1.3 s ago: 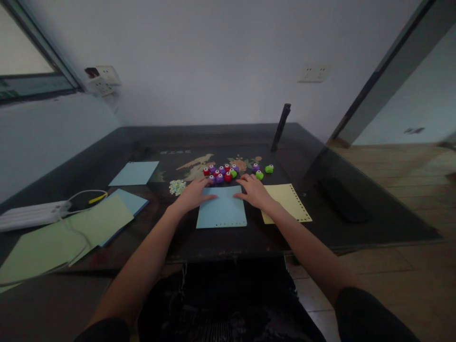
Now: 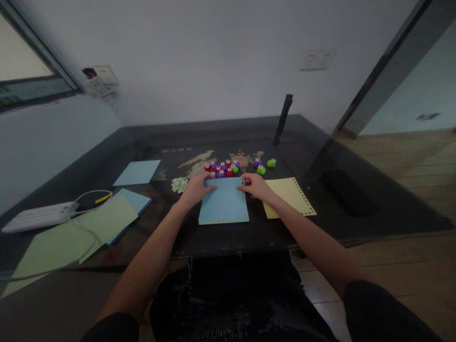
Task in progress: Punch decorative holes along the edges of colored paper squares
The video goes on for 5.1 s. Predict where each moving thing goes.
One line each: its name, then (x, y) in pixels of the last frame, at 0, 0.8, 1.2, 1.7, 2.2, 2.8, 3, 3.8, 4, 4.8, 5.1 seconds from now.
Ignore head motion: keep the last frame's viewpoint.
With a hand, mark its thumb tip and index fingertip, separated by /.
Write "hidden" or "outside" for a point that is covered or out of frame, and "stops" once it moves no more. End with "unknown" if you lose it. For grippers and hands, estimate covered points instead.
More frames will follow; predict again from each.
light blue paper square with punched edges: (224, 199) (236, 171) (231, 160) (231, 160) (233, 162) (253, 145) (259, 146) (262, 148) stops
purple craft punch: (212, 175) (212, 175) (212, 175) (212, 175) (212, 175) (212, 175) (212, 175) (211, 174) (220, 171) (243, 178) (243, 179)
left hand: (216, 188)/(213, 180) (221, 183)/(219, 187) (217, 176)/(215, 184) (217, 175)/(216, 185) (219, 176)/(218, 186) (208, 176)/(210, 174) (209, 179)/(211, 173) (216, 177)/(213, 171) (227, 175)/(223, 167) (247, 179)/(247, 176) (248, 181)/(246, 177)
right hand: (238, 189)/(240, 186) (254, 164)/(254, 162) (243, 177)/(242, 178) (243, 178)/(243, 177) (243, 179)/(242, 178) (257, 165)/(258, 164) (262, 167)/(262, 165) (263, 169)/(263, 168) stops

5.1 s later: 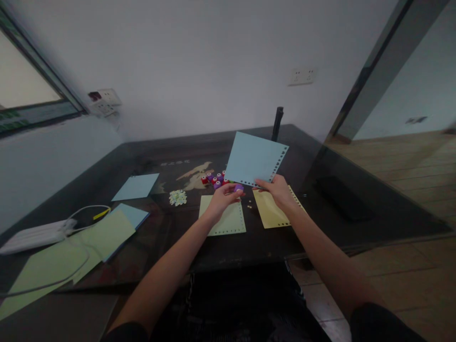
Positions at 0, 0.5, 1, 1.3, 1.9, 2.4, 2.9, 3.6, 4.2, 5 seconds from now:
left hand: (243, 191)/(241, 187) (241, 192)/(238, 186) (241, 190)/(238, 187) (240, 188)/(239, 186) (238, 187)/(238, 187) stops
right hand: (255, 180)/(256, 177) (255, 180)/(257, 177) (253, 182)/(255, 180) (252, 184)/(253, 182) (251, 185)/(253, 185) stops

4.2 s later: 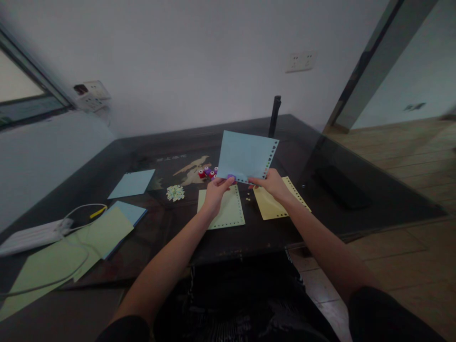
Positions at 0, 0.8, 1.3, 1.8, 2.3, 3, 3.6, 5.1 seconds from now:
light blue paper square with punched edges: (247, 157) (246, 156) (251, 158) (262, 168) (267, 170) (273, 165) (274, 166) (297, 157)
purple craft punch: (231, 178) (230, 178) (234, 180) (243, 186) (246, 188) (244, 193) (242, 193) (245, 185)
left hand: (233, 179)/(233, 179) (232, 179)/(233, 179) (237, 180)/(237, 181) (248, 187)/(247, 186) (250, 188)/(249, 189) (245, 190)/(251, 189) (244, 192)/(249, 191) (248, 188)/(249, 181)
right hand: (248, 180)/(250, 179) (248, 180)/(249, 180) (251, 182)/(253, 182) (263, 189)/(264, 184) (266, 190)/(267, 183) (272, 187)/(272, 182) (272, 187)/(272, 181) (289, 178)/(289, 174)

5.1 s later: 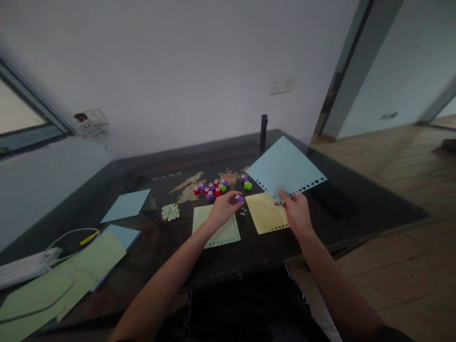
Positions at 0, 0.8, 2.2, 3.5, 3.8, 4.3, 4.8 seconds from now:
light blue paper square with punched edges: (284, 170) (294, 167) (267, 203) (267, 210) (267, 210) stops
purple craft punch: (239, 199) (250, 186) stops
left hand: (242, 202)/(242, 195) (251, 190)/(254, 184) (251, 206)/(246, 204) (253, 214)/(255, 211) (253, 214)/(255, 212) (227, 197)/(230, 197) (210, 208)/(208, 198)
right hand: (279, 190)/(279, 186) (290, 189)/(293, 184) (290, 202)/(292, 193) (292, 209)/(289, 207) (292, 209)/(288, 207) (283, 201)/(279, 198) (225, 198)/(223, 196)

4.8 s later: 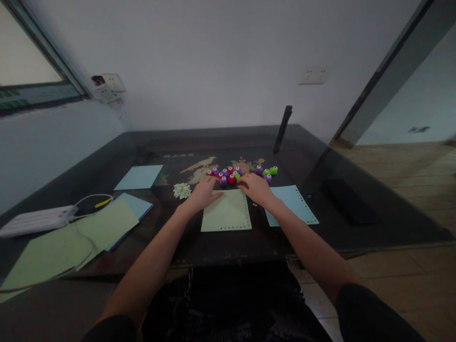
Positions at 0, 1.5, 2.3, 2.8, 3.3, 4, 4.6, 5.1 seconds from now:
light green paper square with punched edges: (226, 210) (226, 208) (240, 179) (233, 169) (232, 166) (230, 169) (225, 166) (208, 156)
left hand: (222, 192)/(221, 182) (226, 205)/(223, 188) (227, 186)/(229, 188) (225, 184)/(224, 196) (224, 183)/(225, 193) (225, 190)/(226, 192) (223, 187)/(224, 190) (215, 176)/(216, 178)
right hand: (239, 185)/(238, 183) (239, 195)/(243, 195) (254, 169)/(254, 168) (249, 173)/(249, 175) (248, 175)/(249, 175) (248, 175)/(248, 175) (251, 170)/(251, 176) (244, 177)/(244, 181)

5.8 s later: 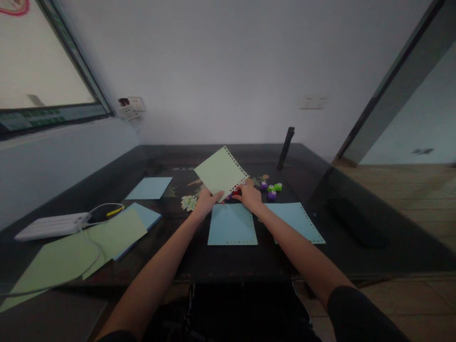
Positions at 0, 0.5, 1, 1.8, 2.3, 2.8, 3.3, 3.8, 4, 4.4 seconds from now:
light green paper square with punched edges: (222, 173) (221, 173) (240, 174) (243, 176) (243, 176) (249, 180) (248, 185) stops
red craft punch: (237, 193) (242, 190) (260, 201) (259, 204) stops
left hand: (224, 193)/(226, 195) (225, 192)/(227, 196) (248, 195)/(248, 197) (247, 201)/(244, 204) (249, 202)/(247, 202) (251, 206)/(250, 207) (252, 208)/(248, 215) (251, 207)/(247, 216) (251, 207)/(247, 215) (251, 207)/(248, 213)
right hand: (233, 196)/(238, 190) (238, 196)/(241, 188) (262, 201)/(259, 195) (259, 207)/(258, 200) (259, 206)/(259, 200) (259, 207)/(260, 202) (258, 209)/(260, 203) (258, 208)/(260, 204) stops

